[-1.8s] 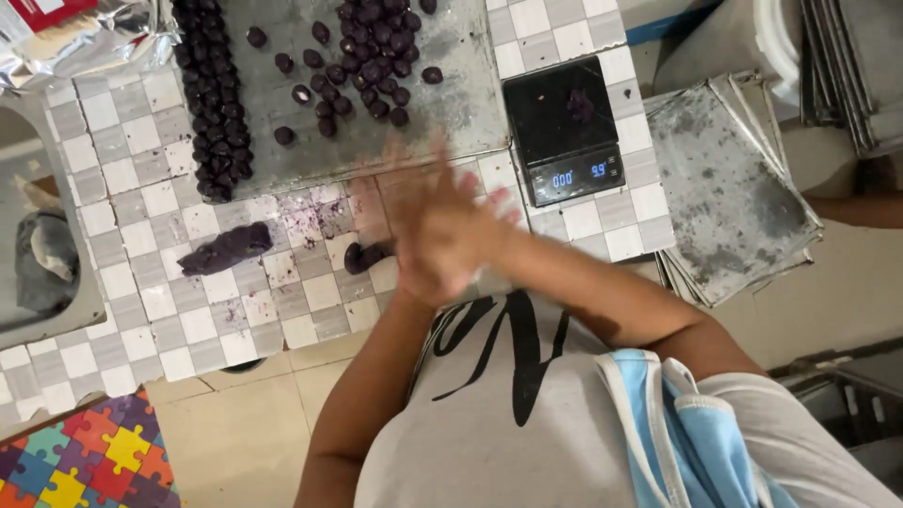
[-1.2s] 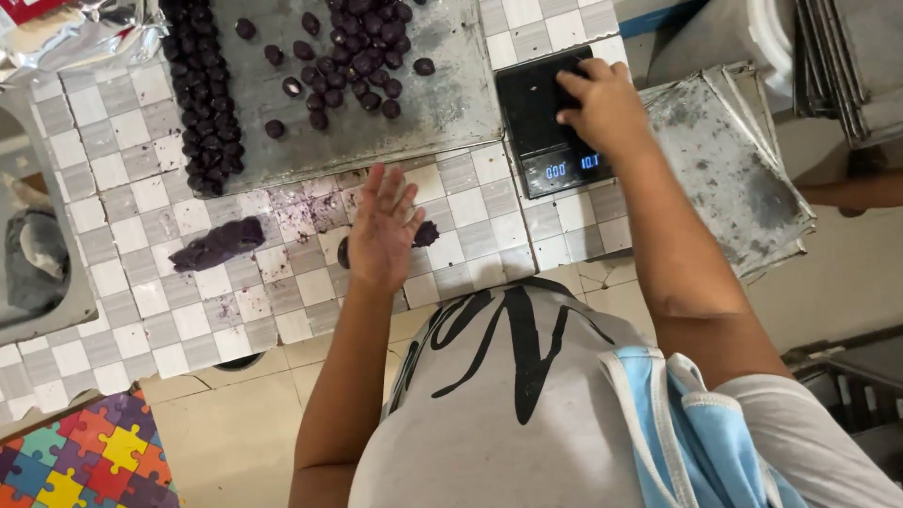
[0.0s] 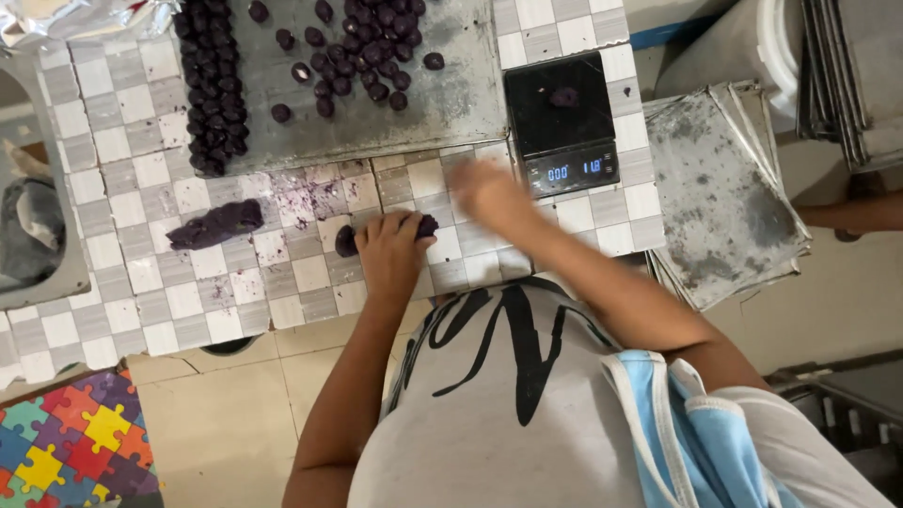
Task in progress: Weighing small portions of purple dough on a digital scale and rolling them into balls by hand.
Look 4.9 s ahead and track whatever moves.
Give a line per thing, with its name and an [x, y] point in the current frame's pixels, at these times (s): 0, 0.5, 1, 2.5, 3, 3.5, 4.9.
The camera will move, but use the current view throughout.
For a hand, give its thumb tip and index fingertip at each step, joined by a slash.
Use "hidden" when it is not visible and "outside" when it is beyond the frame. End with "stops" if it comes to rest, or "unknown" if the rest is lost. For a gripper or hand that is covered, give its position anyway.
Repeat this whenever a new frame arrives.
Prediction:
thin purple dough rope: [385, 234] [383, 236] [355, 244] stops
small purple dough portion: hidden [426, 228] [470, 196] [567, 96] [567, 96] [567, 96] [414, 207]
left hand: [425, 243]/[414, 218] [420, 243]/[405, 223] [469, 215]/[465, 193] [410, 179]/[456, 154] [363, 168]/[437, 136] [349, 252]/[371, 194] [438, 211]/[423, 188]
right hand: [450, 194]/[448, 181] [425, 229]/[424, 220] [466, 212]/[464, 184] [448, 197]/[449, 146] [499, 227]/[480, 158] [417, 124]/[428, 81] [440, 199]/[439, 169]

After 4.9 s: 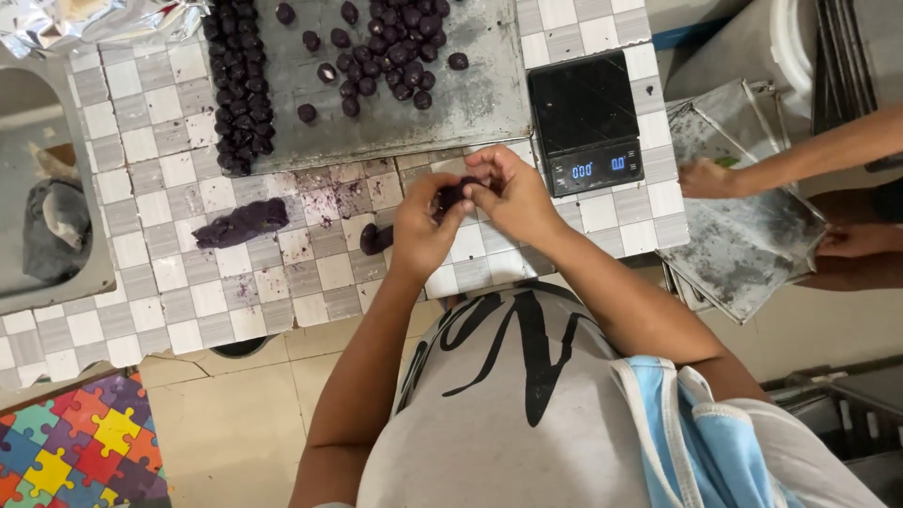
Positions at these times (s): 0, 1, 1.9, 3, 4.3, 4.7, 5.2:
thin purple dough rope: [378, 237] [411, 229] stops
small purple dough portion: [454, 193] [605, 88] [605, 88] [605, 88] hidden hidden hidden
small purple dough portion: hidden hidden [519, 146] hidden [589, 76] stops
left hand: [468, 202]/[454, 180] [420, 242]/[395, 194] [497, 126]/[511, 122] [428, 205]/[427, 196] [424, 214]/[432, 207] [423, 194]/[411, 170] [412, 259]/[432, 196]
right hand: [468, 191]/[468, 161] [432, 214]/[426, 200] [580, 101]/[594, 50] [575, 120]/[579, 98] [578, 123]/[598, 79] [481, 200]/[475, 178] [546, 233]/[536, 186]

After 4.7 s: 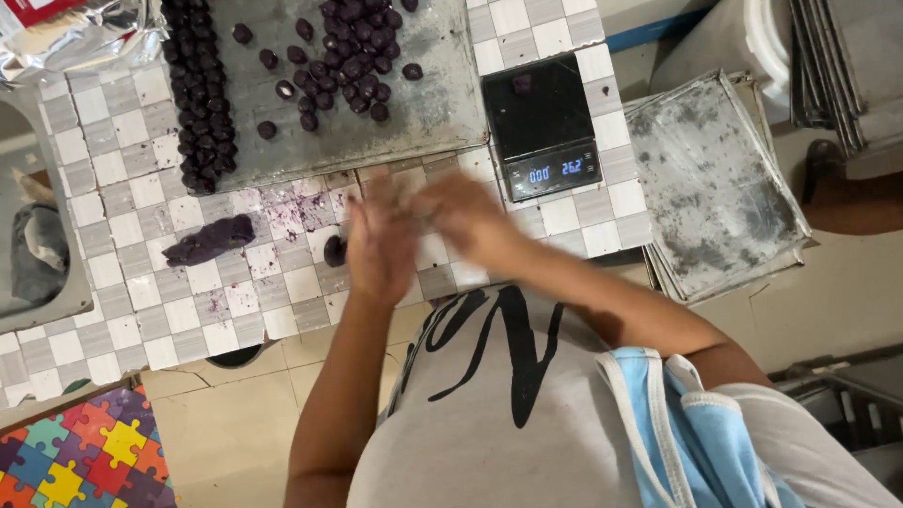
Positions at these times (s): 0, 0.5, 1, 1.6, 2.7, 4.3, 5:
thin purple dough rope: [336, 250] [336, 250] [336, 250] [336, 250] [371, 238] stops
small purple dough portion: hidden hidden [270, 112] [251, 98] stops
left hand: [365, 208]/[359, 184] [345, 274]/[356, 213] [226, 154]/[257, 135] [443, 197]/[443, 198] [396, 243]/[381, 230] [391, 162]/[453, 126] [296, 172]/[329, 140]
right hand: [426, 211]/[420, 189] [479, 243]/[455, 199] [496, 94]/[518, 30] [425, 224]/[428, 196] [392, 261]/[385, 224] [396, 197]/[469, 136] [512, 109]/[517, 96]

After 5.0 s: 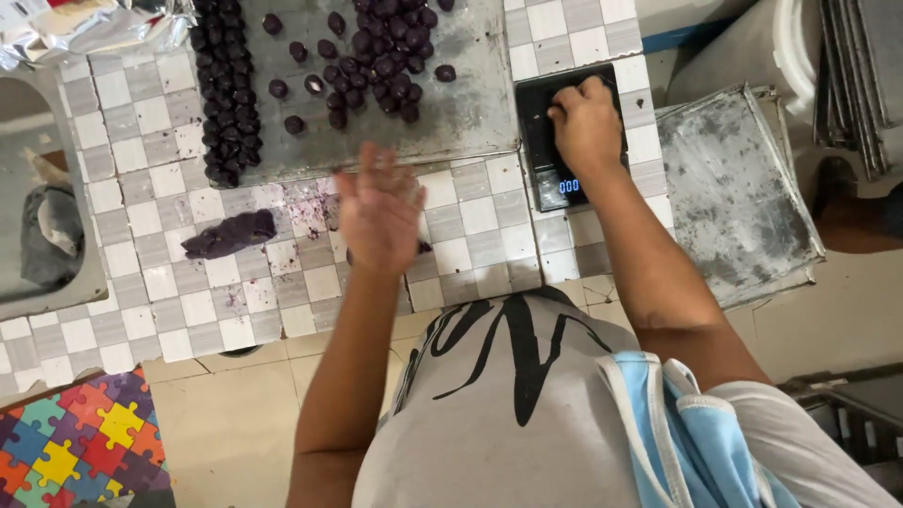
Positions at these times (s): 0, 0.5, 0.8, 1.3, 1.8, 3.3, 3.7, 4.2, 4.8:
thin purple dough rope: [418, 247] [418, 247] [418, 247] [402, 241] [399, 242] [402, 239] [402, 245] [371, 258] [371, 258]
small purple dough portion: [559, 107] [511, 101] [483, 97] [435, 90] stops
small purple dough portion: hidden hidden hidden hidden [463, 220] hidden [605, 92] [605, 92] [601, 83]
small purple dough portion: hidden hidden hidden hidden hidden hidden [581, 145] [521, 239] [599, 160]
left hand: [332, 173]/[365, 140] [407, 300]/[365, 189] [366, 189]/[428, 145] [419, 256]/[409, 228] [447, 235]/[434, 214] [436, 231]/[432, 221] [446, 236]/[445, 220] [480, 230]/[468, 219] [442, 242]/[446, 227]
right hand: [547, 116]/[553, 103] [431, 260]/[433, 189] [440, 255]/[426, 182] [429, 229]/[431, 178] [439, 233]/[434, 213] [566, 125]/[554, 136] [555, 146]/[579, 116] [480, 227]/[476, 201] [607, 118]/[582, 90]

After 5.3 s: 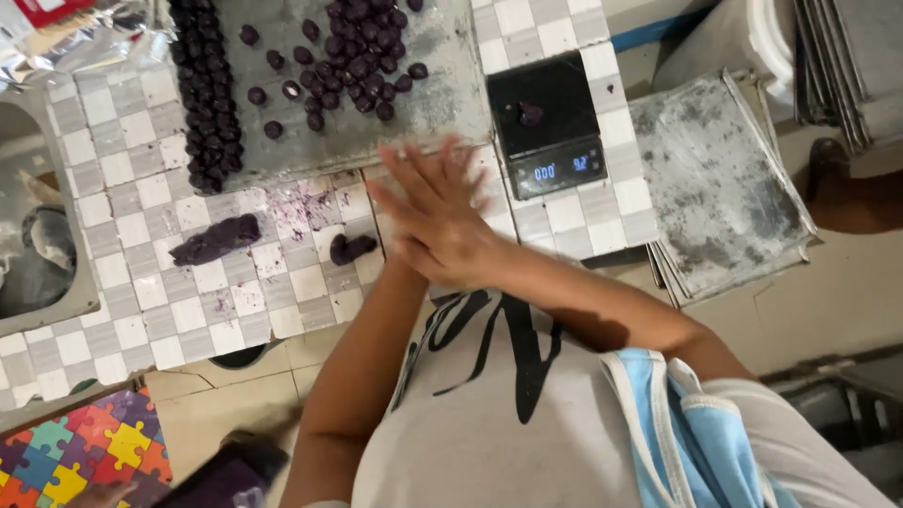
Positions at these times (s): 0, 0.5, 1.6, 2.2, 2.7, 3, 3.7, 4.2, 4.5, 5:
small purple dough portion: [510, 117] [441, 185] [410, 224] hidden hidden hidden hidden hidden hidden hidden
small purple dough portion: hidden hidden hidden hidden hidden hidden [402, 224] [415, 212] [425, 213] [448, 188]
left hand: [351, 170]/[408, 131] [393, 181]/[424, 144] [423, 220]/[413, 218] [401, 197]/[404, 172] [401, 282]/[429, 190] [398, 270]/[346, 176] [402, 226]/[404, 203] [424, 219]/[417, 203] [431, 224]/[423, 206] [454, 189]/[439, 148]
right hand: [393, 246]/[394, 173] [457, 135]/[449, 91] [470, 178]/[458, 156] [506, 137]/[494, 126] [410, 243]/[403, 174] [411, 298]/[380, 239] [488, 143]/[483, 135] [429, 216]/[422, 206] [460, 203]/[454, 194] [449, 197]/[446, 176]

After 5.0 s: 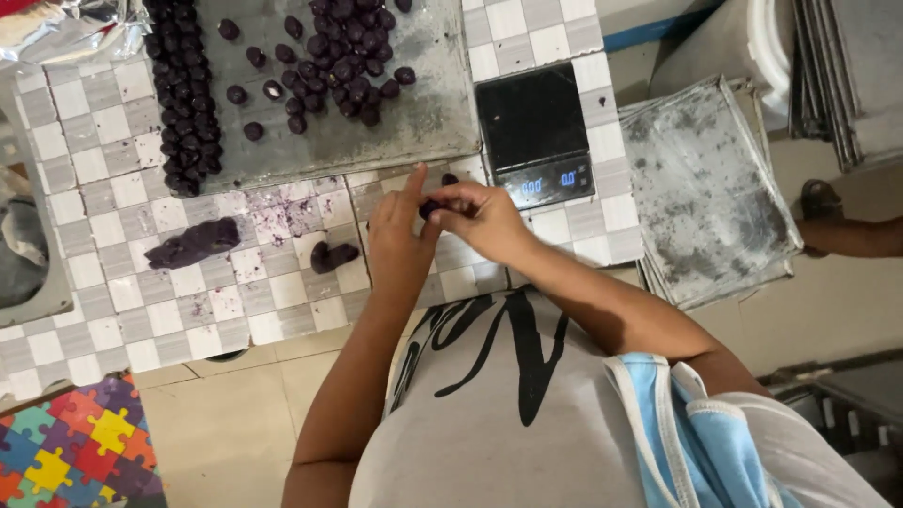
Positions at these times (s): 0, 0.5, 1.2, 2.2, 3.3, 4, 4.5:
small purple dough portion: [429, 209] [347, 176] [212, 122] stops
small purple dough portion: hidden hidden [398, 234] [517, 120] [501, 131] [391, 225] [350, 255]
left hand: [436, 208]/[421, 168] [393, 243]/[387, 214] [403, 231]/[400, 222] [403, 230]/[396, 201] [330, 208]/[359, 230] [316, 180]/[361, 152] [325, 208]/[398, 197]
right hand: [431, 216]/[429, 194] [504, 134]/[510, 132] [400, 236]/[396, 210] [531, 129]/[526, 95] [347, 226]/[345, 216] [403, 212]/[387, 185] [364, 208]/[418, 168]

